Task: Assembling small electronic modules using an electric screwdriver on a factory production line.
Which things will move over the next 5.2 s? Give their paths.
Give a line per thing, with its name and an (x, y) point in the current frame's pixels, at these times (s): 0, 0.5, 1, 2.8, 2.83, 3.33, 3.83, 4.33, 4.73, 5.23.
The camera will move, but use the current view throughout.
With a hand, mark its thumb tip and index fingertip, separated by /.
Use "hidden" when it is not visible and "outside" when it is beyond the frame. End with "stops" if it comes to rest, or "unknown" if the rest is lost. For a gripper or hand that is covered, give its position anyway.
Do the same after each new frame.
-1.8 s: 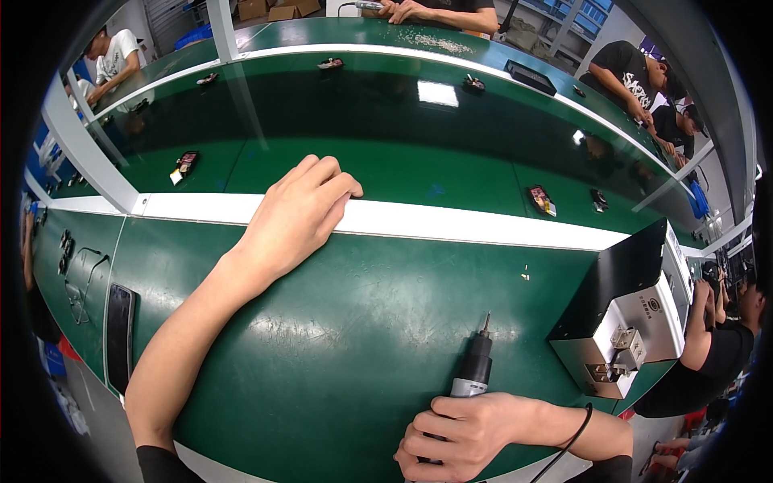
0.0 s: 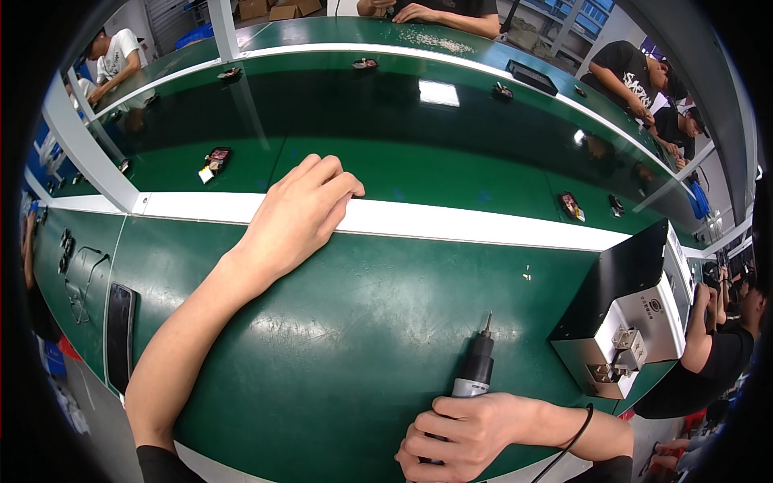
small black module with red circuit board: (217, 161) (217, 161) (217, 161) (217, 161) (217, 161) (307, 154) (433, 255) (444, 300) (439, 324) (442, 329)

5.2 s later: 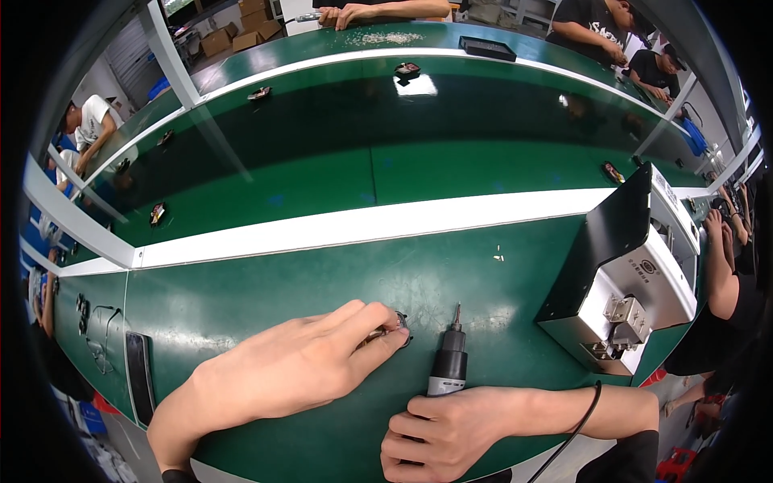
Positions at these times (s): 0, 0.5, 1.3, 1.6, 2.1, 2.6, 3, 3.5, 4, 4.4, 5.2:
gray electric screwdriver: (444, 389) (445, 389) (478, 380) (485, 367) (484, 361) (481, 362) (480, 362) (480, 364) (544, 394) (588, 375) (558, 375)
small black module with red circuit board: (393, 330) (404, 332) (409, 364) (400, 368) (403, 365) (405, 367) (406, 365) (410, 367) (428, 364) (418, 364) (414, 365)
left hand: (363, 363)/(393, 334) (386, 352)/(397, 342) (389, 375)/(392, 374) (375, 379)/(380, 377) (382, 382)/(394, 372) (386, 383)/(397, 374) (389, 383)/(401, 373) (382, 390)/(389, 377) (395, 391)/(394, 383) (387, 386)/(386, 377) (383, 388)/(387, 378)
right hand: (410, 457)/(411, 449) (408, 457)/(410, 450) (428, 428)/(427, 425) (439, 412)/(445, 404) (438, 403)/(442, 390) (429, 396)/(447, 395) (432, 396)/(446, 396) (429, 398)/(448, 396) outside/(550, 472) (726, 362)/(627, 316) (594, 440)/(496, 336)

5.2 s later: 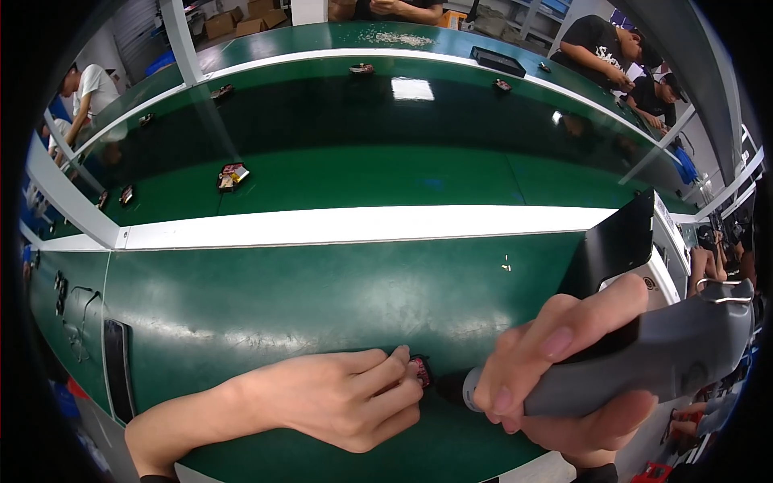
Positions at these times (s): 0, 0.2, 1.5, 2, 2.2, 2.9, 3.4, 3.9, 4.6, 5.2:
gray electric screwdriver: (610, 367) (605, 371) (626, 366) (672, 373) (719, 353) (731, 331) (734, 321) (700, 391) (671, 404) (642, 410)
small black module with red circuit board: (417, 371) (416, 372) (386, 184) (400, 165) stops
small black module with red circuit board: (232, 176) (232, 176) (232, 176) (277, 168) (261, 172) (406, 388) (427, 412) (428, 409) (414, 417) (418, 415)
left hand: (386, 394)/(393, 383) (386, 395)/(391, 383) (360, 190)/(382, 164) (287, 183)/(286, 153) (264, 186)/(267, 160) (385, 408)/(410, 387) (411, 443)/(423, 421) (396, 420)/(427, 409) (379, 422)/(394, 421) (391, 424)/(406, 420)
right hand: (645, 416)/(546, 337) (645, 408)/(541, 338) (602, 391)/(595, 331) (680, 368)/(666, 344) unknown

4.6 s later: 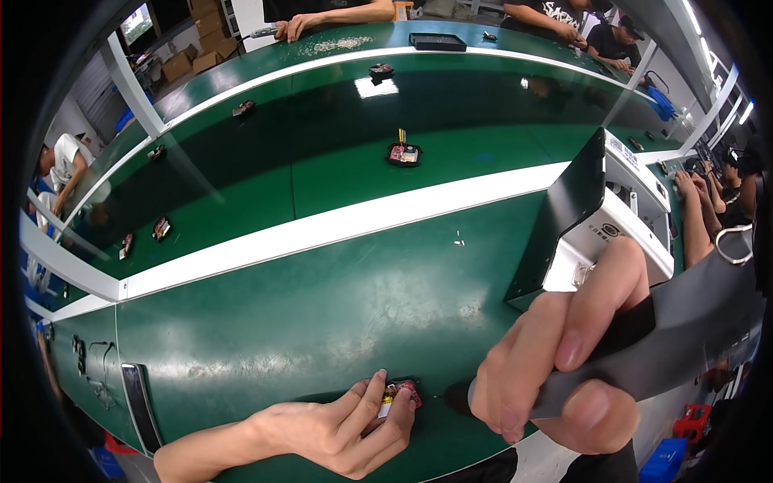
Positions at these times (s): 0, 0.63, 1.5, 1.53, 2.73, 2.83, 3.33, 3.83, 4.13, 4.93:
gray electric screwdriver: (622, 356) (587, 364) (572, 365) (570, 364) (538, 418) (532, 428) (538, 437) (567, 409) (570, 432) (573, 445)
left hand: (374, 405)/(387, 402) (385, 406)/(398, 399) (380, 410)/(393, 402) (378, 411)/(392, 402) (385, 417)/(396, 400) (386, 419)/(396, 400) (387, 419)/(401, 401) (380, 414)/(394, 400) stops
right hand: (589, 397)/(585, 317) (534, 409)/(551, 323) (482, 412)/(528, 329) (484, 416)/(530, 331) (461, 460)/(486, 389) (465, 469)/(485, 400) outside/(485, 433) (447, 469)/(478, 392) outside/(459, 417) (419, 480)/(459, 445)

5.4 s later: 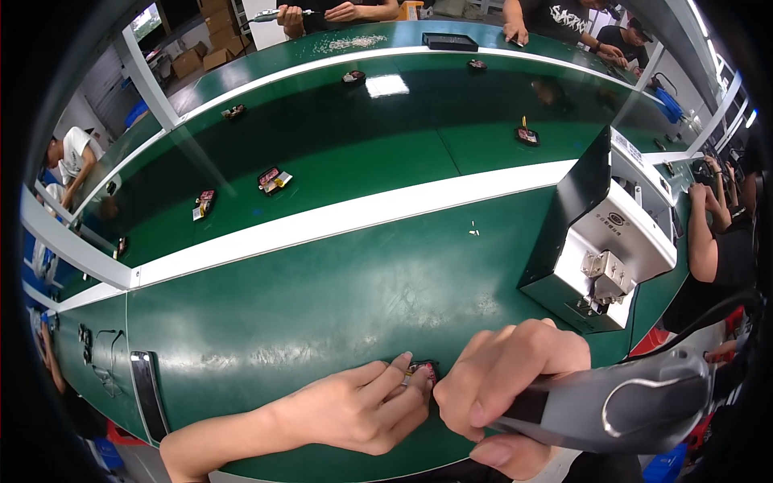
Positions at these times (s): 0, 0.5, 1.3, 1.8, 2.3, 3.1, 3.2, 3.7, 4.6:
gray electric screwdriver: (574, 408) (520, 403) (486, 381) (482, 381) (484, 380) (495, 389) (492, 386) (491, 385) (715, 250)
small black module with red circuit board: (422, 374) (417, 397) (439, 392) (448, 383) (451, 376) (456, 362) (453, 345) (489, 148) (489, 148)
small black module with red circuit board: (273, 180) (273, 180) (273, 180) (273, 180) (273, 180) (273, 180) (273, 180) (363, 155) (412, 331)
left hand: (400, 397)/(412, 387) (422, 394)/(431, 376) (405, 389)/(409, 380) (398, 387)/(406, 378) (399, 389)/(407, 379) (424, 360)/(423, 348) (422, 348)/(422, 338) (369, 166)/(355, 126) (408, 358)/(421, 322)
right hand: (448, 450)/(485, 413) (473, 470)/(490, 467) (449, 422)/(449, 423) (448, 425)/(446, 423) (452, 433)/(453, 421) (459, 448)/(460, 434) (458, 448)/(458, 435) (450, 447)/(457, 437) (729, 201)/(714, 212)

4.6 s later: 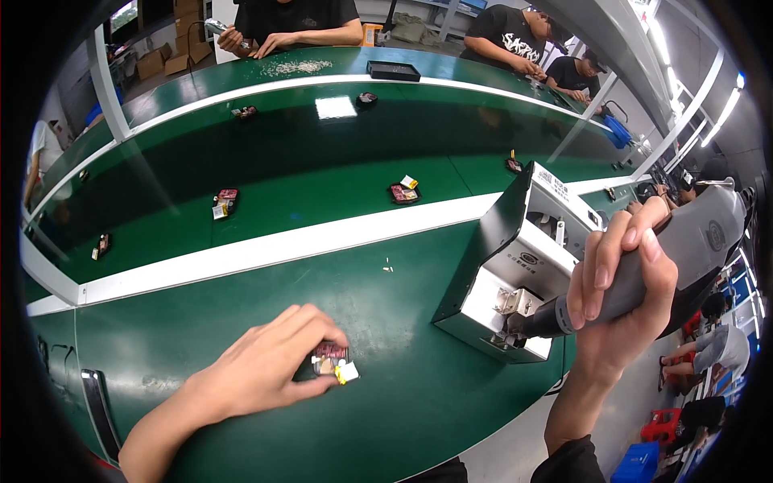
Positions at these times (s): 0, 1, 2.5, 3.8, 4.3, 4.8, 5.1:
gray electric screwdriver: (634, 278) (591, 333) (550, 355) (524, 361) (524, 367) (521, 378) (520, 383)
small black module with red circuit board: (331, 359) (357, 384) (375, 387) stops
left hand: (331, 384)/(340, 351) (342, 403)/(335, 399) (358, 406)/(354, 402) (356, 409)/(360, 396) unknown
right hand: (652, 230)/(633, 242) (589, 320)/(570, 312) (467, 422)/(474, 358) (478, 391)/(476, 348) (476, 402)/(481, 353) (427, 425)/(452, 379) (435, 418)/(451, 378)

